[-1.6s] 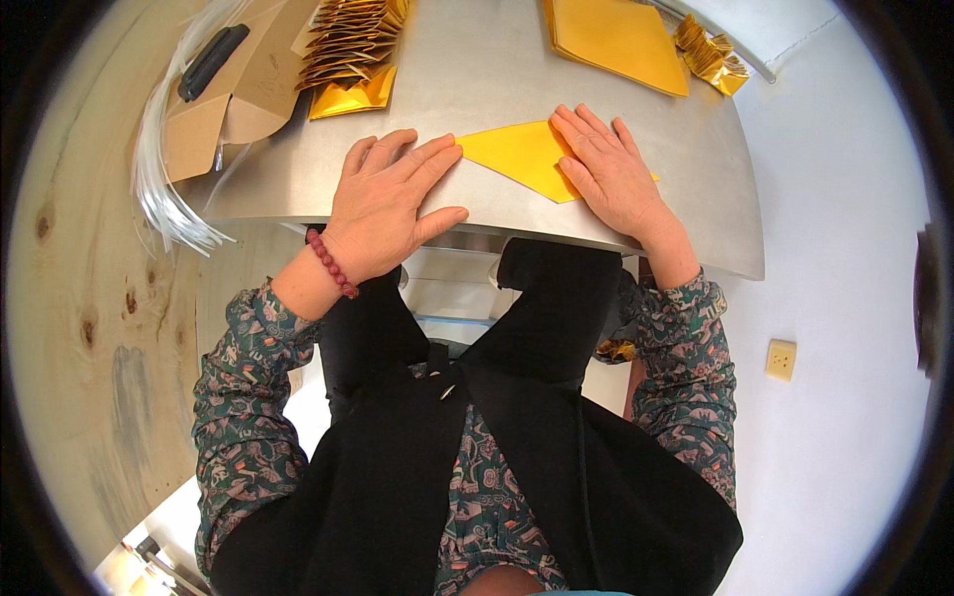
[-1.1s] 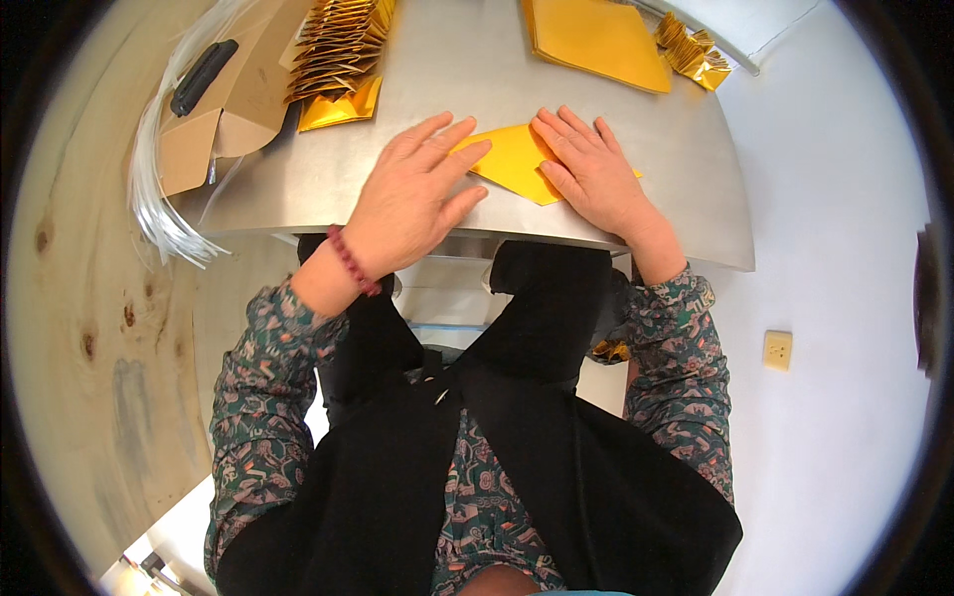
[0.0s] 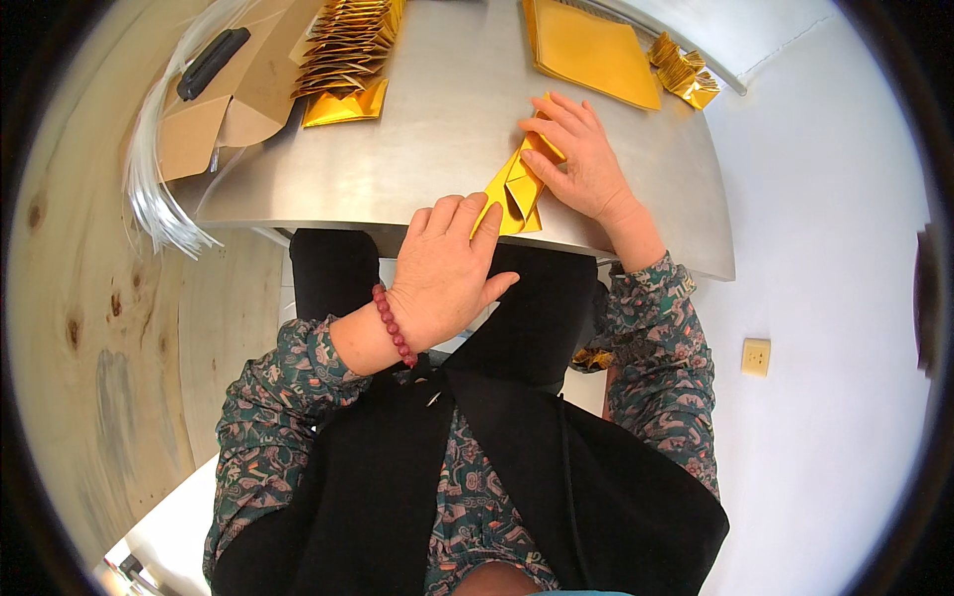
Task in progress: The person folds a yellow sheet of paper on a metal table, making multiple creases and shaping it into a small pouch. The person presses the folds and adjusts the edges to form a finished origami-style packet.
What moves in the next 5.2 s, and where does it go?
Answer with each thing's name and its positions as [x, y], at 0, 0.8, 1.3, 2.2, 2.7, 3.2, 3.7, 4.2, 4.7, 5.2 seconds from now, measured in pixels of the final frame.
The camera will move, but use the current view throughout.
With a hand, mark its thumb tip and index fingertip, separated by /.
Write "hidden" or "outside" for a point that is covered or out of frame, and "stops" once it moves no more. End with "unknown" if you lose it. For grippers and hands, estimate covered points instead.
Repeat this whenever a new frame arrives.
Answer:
folded gold foil paper: [517, 182] [538, 190] [541, 191] [542, 191] [543, 191] [539, 191] [537, 189] [533, 190] [530, 189] [521, 174]
left hand: [500, 274]/[494, 208] [531, 292]/[519, 224] [532, 291]/[521, 224] [534, 290]/[524, 224] [535, 286]/[526, 222] [527, 263]/[529, 203] [525, 143]/[532, 138] [517, 162]/[523, 147] [510, 166]/[518, 145] [505, 167]/[515, 139]
right hand: [527, 153]/[526, 126] [534, 158]/[543, 131] [534, 161]/[542, 130] [532, 161]/[539, 130] [531, 161]/[539, 130] [531, 160]/[539, 129] [529, 157]/[538, 125] [523, 175]/[539, 121] unknown

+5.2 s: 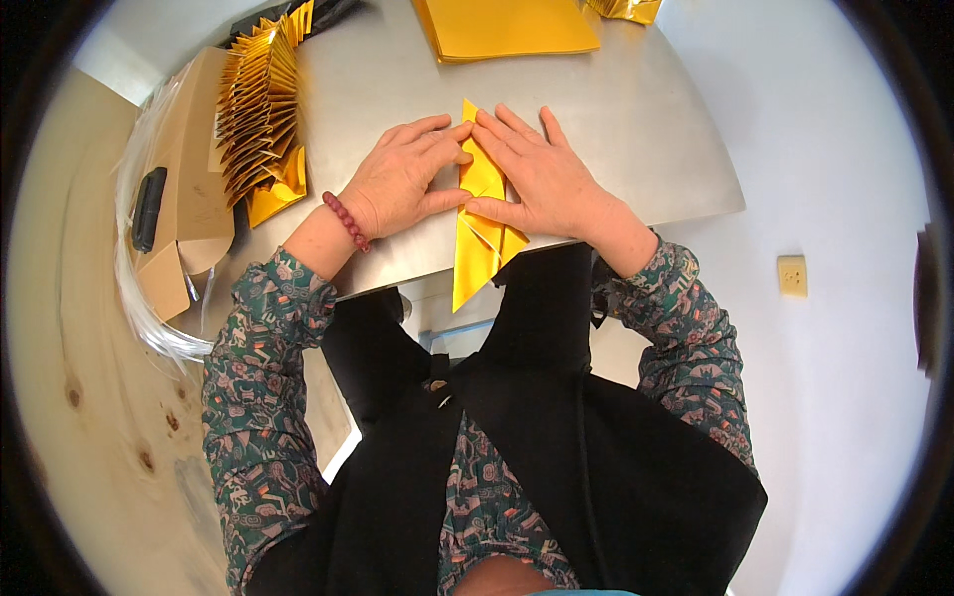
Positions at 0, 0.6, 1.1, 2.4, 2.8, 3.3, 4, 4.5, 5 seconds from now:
folded gold foil paper: [483, 197] [476, 206] [460, 215] [478, 194] [480, 196] [479, 195] [475, 190] stops
left hand: [463, 195]/[463, 160] [458, 201]/[469, 143] [439, 218]/[441, 159] [462, 252]/[454, 165] [457, 251]/[456, 166] [464, 216]/[448, 169] [453, 209]/[442, 162] [453, 208]/[446, 162] [448, 202]/[446, 158]
right hand: [471, 211]/[479, 125] [492, 253]/[486, 195] [502, 293]/[481, 250] [512, 237]/[523, 232] [510, 235]/[532, 235] [506, 235]/[531, 235] [532, 225]/[537, 216] [507, 311]/[491, 245] [507, 305]/[487, 238]

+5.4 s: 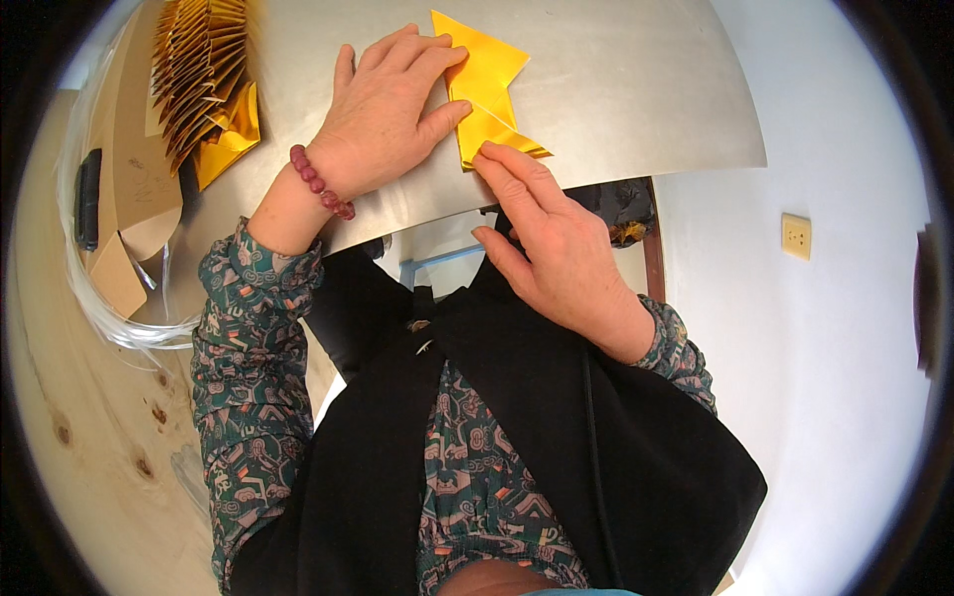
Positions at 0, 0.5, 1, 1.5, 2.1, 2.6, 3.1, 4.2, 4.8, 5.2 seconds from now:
left hand: [450, 103]/[452, 53] [455, 105]/[456, 53] [459, 110]/[457, 55] [467, 132]/[457, 51] [471, 138]/[461, 54] [470, 141]/[462, 55] [466, 121]/[462, 56] [463, 117]/[461, 56] stops
right hand: [487, 233]/[478, 161] [487, 222]/[473, 158] [491, 227]/[473, 164] [490, 240]/[489, 158] [514, 233]/[498, 163] [502, 243]/[497, 165] [504, 234]/[488, 170] [505, 200]/[478, 161] [511, 203]/[475, 167] [511, 212]/[469, 165]

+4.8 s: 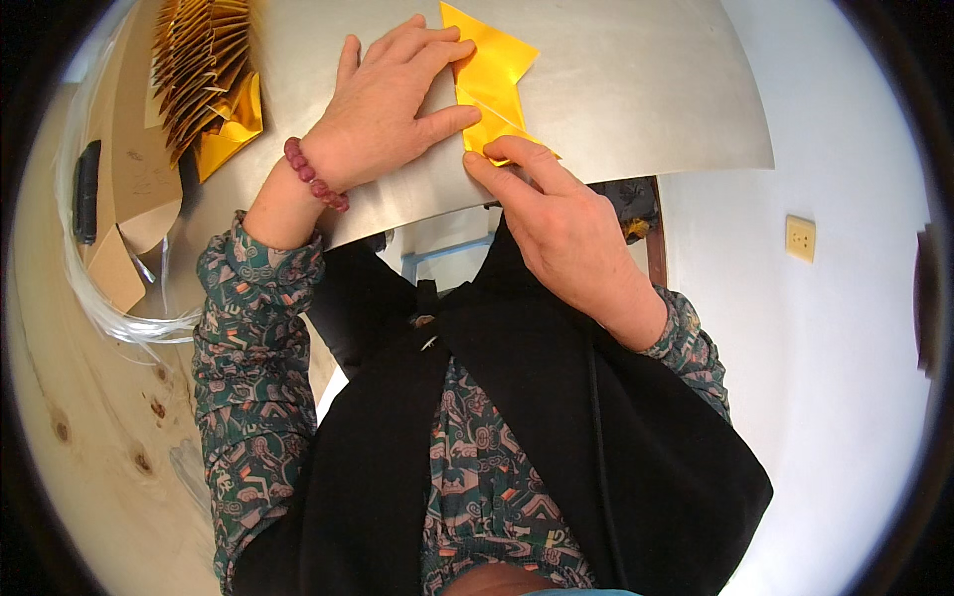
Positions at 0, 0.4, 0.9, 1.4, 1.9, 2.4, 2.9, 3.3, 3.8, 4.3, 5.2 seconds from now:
folded gold foil paper: [492, 89] [487, 87] [486, 89] [482, 86] [480, 84] [482, 77] [481, 75] [451, 80] [421, 94] [405, 66] [377, 54]
left hand: [463, 112]/[462, 48] [461, 109]/[459, 48] [457, 108]/[456, 45] [453, 105]/[451, 43] [451, 102]/[451, 42] [458, 98]/[459, 39] [457, 97]/[453, 37] [437, 110]/[423, 53] [368, 92]/[380, 73] [376, 89]/[398, 96] [335, 87]/[363, 81]
right hand: [514, 199]/[478, 162] [513, 208]/[472, 160] [516, 227]/[471, 160] [525, 215]/[489, 159] [571, 206]/[525, 151] [500, 191]/[476, 134] [486, 200]/[469, 148] [457, 146]/[473, 94] [454, 149]/[458, 125] [425, 127]/[435, 104] [419, 94]/[434, 105]

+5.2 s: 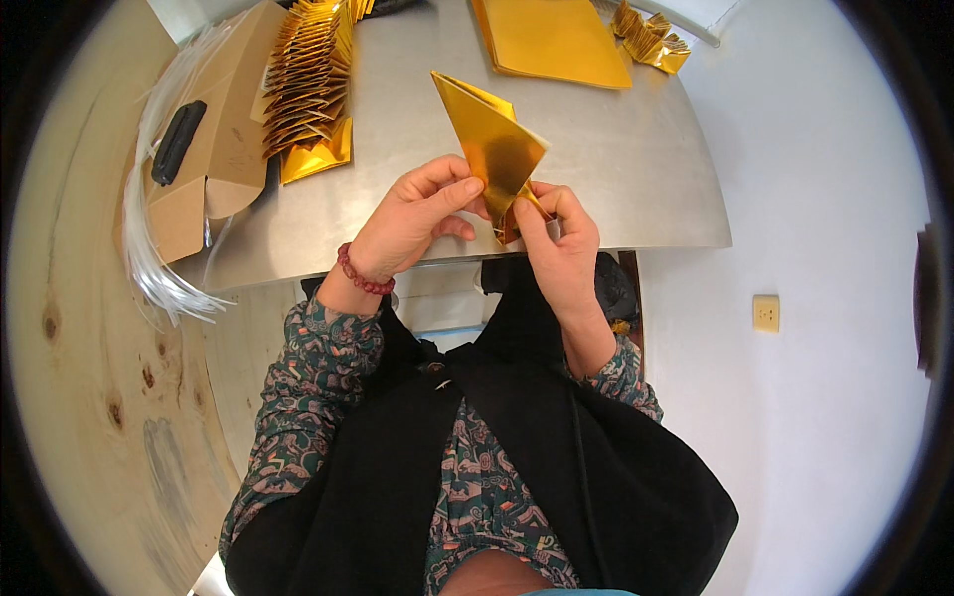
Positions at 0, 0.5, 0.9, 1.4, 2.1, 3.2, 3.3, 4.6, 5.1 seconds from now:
folded gold foil paper: [499, 164] [481, 173] [495, 189] [495, 207] [499, 217] [490, 216] [490, 217] [492, 195] [491, 185]
left hand: [466, 177]/[483, 181] [475, 199]/[485, 197] [464, 186]/[484, 159] [475, 206]/[489, 178] [482, 221]/[494, 184] [474, 222]/[481, 179] [474, 226]/[481, 181] [473, 243]/[478, 227] [476, 228]/[466, 220]
right hand: [516, 205]/[523, 217] [490, 228]/[498, 201] [544, 200]/[552, 168] [507, 210]/[504, 176] [505, 203]/[508, 161] [505, 279]/[496, 223] [505, 284]/[496, 229] [511, 257]/[518, 229] [509, 225]/[522, 225]

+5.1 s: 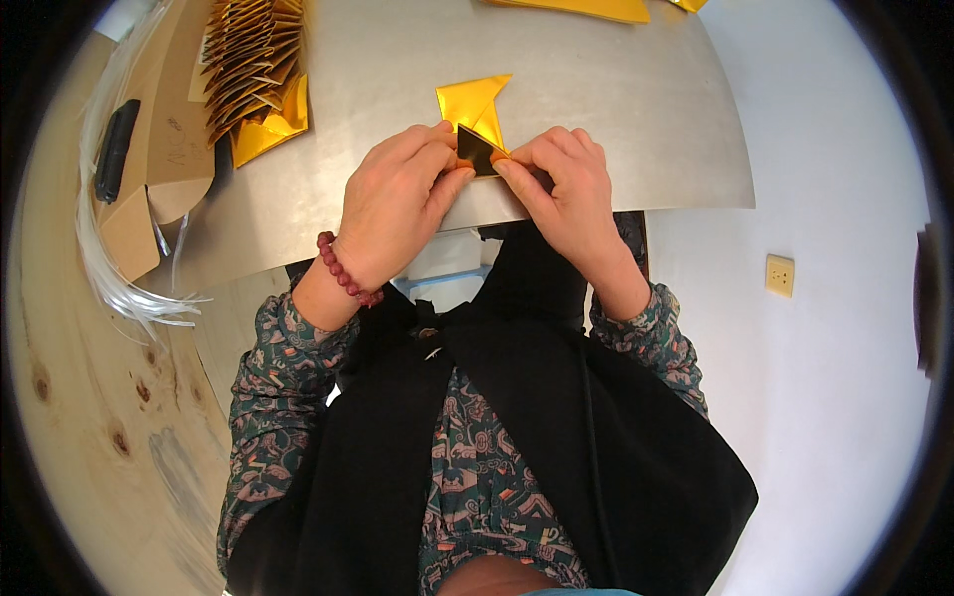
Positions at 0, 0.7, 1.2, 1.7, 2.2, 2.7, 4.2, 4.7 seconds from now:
folded gold foil paper: [474, 127] [482, 120] [479, 120] [476, 113] [476, 120] [467, 122] [458, 21] [463, 24]
left hand: [460, 175]/[448, 168] [466, 152]/[449, 128] [463, 149]/[466, 128] [464, 149]/[463, 131] [459, 137]/[459, 71] [469, 138]/[436, 87] [463, 30]/[468, 6] [467, 31]/[471, 8]
right hand: [497, 170]/[513, 168] [496, 146]/[519, 158] [493, 145]/[516, 153] [489, 138]/[512, 145] [541, 145]/[543, 143] [546, 141]/[552, 127] [513, 12]/[505, 19] [519, 7]/[517, 26]

